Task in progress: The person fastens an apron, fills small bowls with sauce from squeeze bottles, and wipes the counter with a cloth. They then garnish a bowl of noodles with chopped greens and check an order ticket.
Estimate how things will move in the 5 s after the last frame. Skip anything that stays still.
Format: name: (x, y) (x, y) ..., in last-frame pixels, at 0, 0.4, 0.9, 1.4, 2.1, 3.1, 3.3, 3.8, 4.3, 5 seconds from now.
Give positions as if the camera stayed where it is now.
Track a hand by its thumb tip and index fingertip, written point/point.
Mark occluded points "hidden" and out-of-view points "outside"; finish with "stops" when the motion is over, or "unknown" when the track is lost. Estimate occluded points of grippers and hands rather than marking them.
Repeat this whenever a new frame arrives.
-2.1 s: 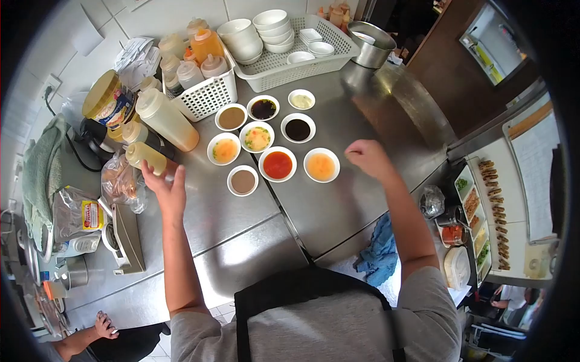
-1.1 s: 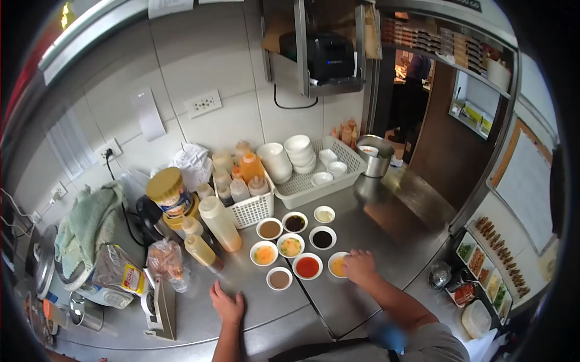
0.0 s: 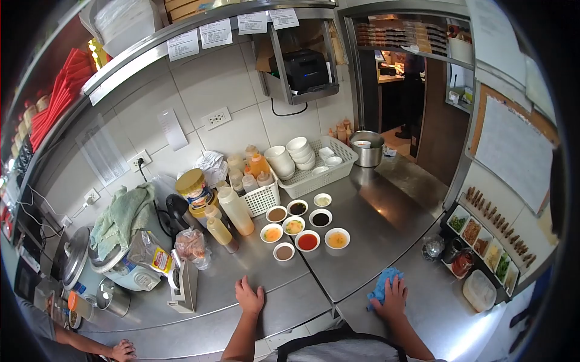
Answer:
left hand: (259, 288)/(244, 276) (261, 301)/(246, 290) (263, 302)/(249, 292) (262, 302)/(250, 293) (260, 302)/(252, 295) (257, 304)/(245, 296) (252, 302)/(241, 294) (203, 279)/(207, 280) (205, 261)/(209, 263) (225, 265)/(229, 268)

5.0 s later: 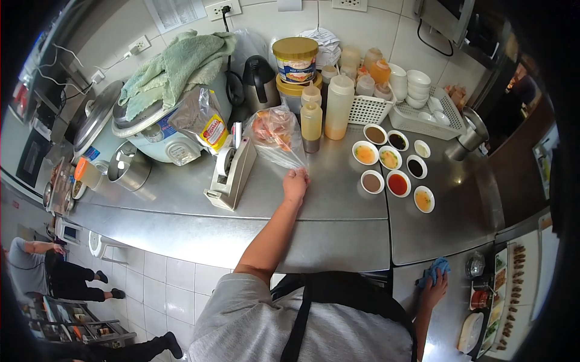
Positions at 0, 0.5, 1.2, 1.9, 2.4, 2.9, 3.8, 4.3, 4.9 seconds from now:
pepperoni pizza slice: hidden hidden hidden hidden hidden (265, 163) (257, 194) (249, 200) (228, 217)
left hand: (303, 167)/(306, 173) (248, 202)/(228, 186) (279, 160)/(275, 165) (287, 140)/(284, 137) (270, 143)/(271, 139) (257, 158)/(259, 152) (249, 206)/(247, 202) (245, 213)/(243, 209) (217, 234)/(216, 227)
right hand: (431, 279)/(440, 270) (433, 269)/(447, 261) (286, 203)/(285, 180) (295, 196)/(294, 183) (282, 150)/(280, 149) (280, 183)/(276, 155) (292, 197)/(289, 189) (281, 188)/(279, 180) (264, 199)/(260, 190)

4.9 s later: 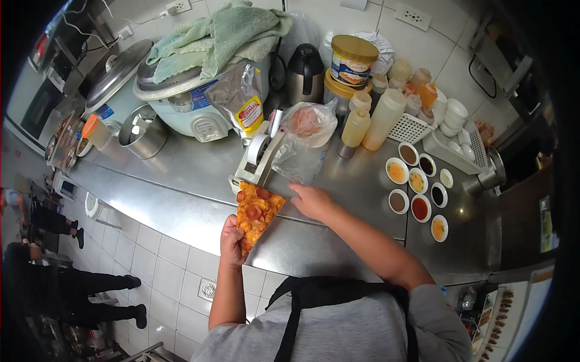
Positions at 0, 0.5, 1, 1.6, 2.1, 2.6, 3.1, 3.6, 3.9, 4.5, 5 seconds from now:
pepperoni pizza slice: (256, 213) (245, 218) (285, 215) (323, 245) (323, 228) (316, 231) (305, 224) (307, 224) (320, 230) (378, 230) (400, 236)
clear plastic food bag: (305, 136) (305, 136) (305, 136) (305, 136) (305, 136) (305, 136) (305, 136) (305, 136) (305, 136) (305, 136) (311, 123)
pepperoni piece with cheese: hidden hidden (270, 193) (327, 212) (345, 192) (369, 181) (385, 195) hidden hidden hidden hidden
left hand: (241, 229)/(240, 221) (232, 236)/(231, 229) (262, 236)/(259, 228) (300, 254)/(300, 248) (298, 242)/(298, 234) (292, 244)/(291, 234) (281, 237)/(279, 227) (283, 239)/(281, 228) (291, 241)/(292, 231) (318, 173)/(306, 155) (312, 130)/(299, 134)
right hand: (294, 199)/(291, 188) (297, 185)/(294, 182) (360, 308)/(357, 301) (331, 220)/(331, 216) (345, 190)/(343, 188) (375, 178)/(372, 177) (398, 184)/(393, 181) outside (387, 215)/(373, 202) (412, 226)/(396, 212) (430, 237)/(418, 224)

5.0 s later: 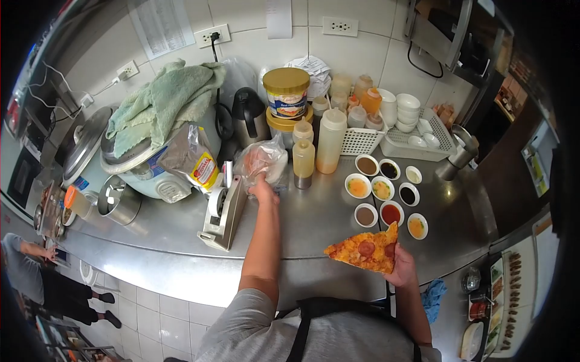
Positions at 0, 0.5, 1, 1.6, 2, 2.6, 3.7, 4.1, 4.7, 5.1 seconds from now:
pepperoni pizza slice: (367, 251) (365, 250) (381, 232) (358, 238) (349, 264) (337, 314) (346, 331) (286, 308) (262, 293) (277, 261)
blue cleaning cloth: (432, 299) (432, 299) (432, 299) (432, 299) (432, 299) (432, 299) (443, 297) (449, 284) (450, 271) (450, 271)
left hand: (264, 171)/(255, 178) (254, 170)/(260, 164) (302, 211)/(302, 201) (335, 243)/(353, 230) (325, 250)/(353, 256) (329, 328)/(355, 294) (340, 349)/(358, 294) (266, 326)/(282, 267) (252, 315)/(247, 253) (250, 266)/(269, 247)
right hand: (398, 243)/(383, 235) (395, 242)/(379, 236) (412, 235)/(396, 224) (392, 240)/(379, 232) (378, 240)/(367, 239) (347, 287)/(336, 283) (435, 297)/(445, 288) (444, 283)/(452, 277) (448, 272)/(456, 266) (448, 272)/(455, 266)

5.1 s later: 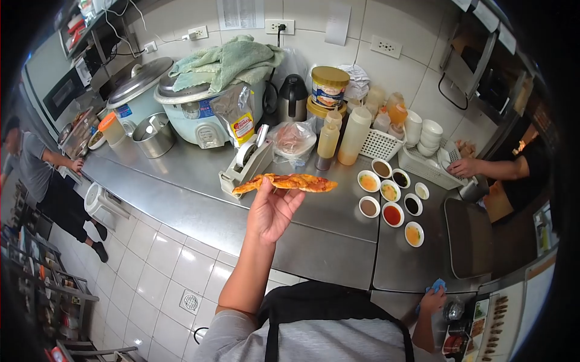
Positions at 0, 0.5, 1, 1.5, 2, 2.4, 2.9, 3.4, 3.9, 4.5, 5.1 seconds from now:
pepperoni pizza slice: (285, 184) (273, 189) (257, 190) (259, 190) (270, 202) (284, 329) (305, 333) (313, 325) (288, 202) (282, 204) (271, 222)
left hand: (264, 177)/(283, 172) (250, 185)/(274, 180) (238, 189)/(264, 181) (241, 189)/(270, 180) (242, 205)/(265, 194) (208, 320)/(331, 277) (279, 336)/(373, 282) (239, 308)/(368, 260) (266, 191)/(313, 176) (267, 198)/(292, 196) (257, 216)/(283, 221)

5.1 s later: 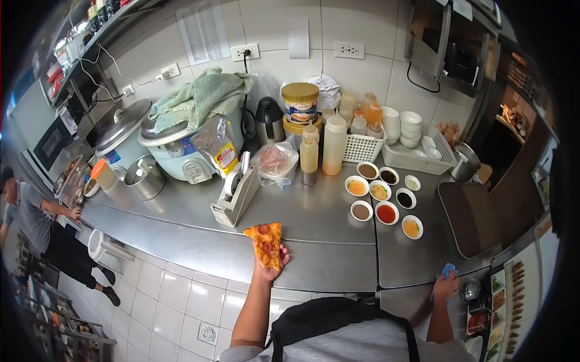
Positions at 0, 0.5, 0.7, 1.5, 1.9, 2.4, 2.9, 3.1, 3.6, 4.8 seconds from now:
pepperoni pizza slice: (266, 243) (263, 246) (265, 245) (265, 244) (265, 244) (267, 244) (268, 243) (268, 244) hidden (275, 153)

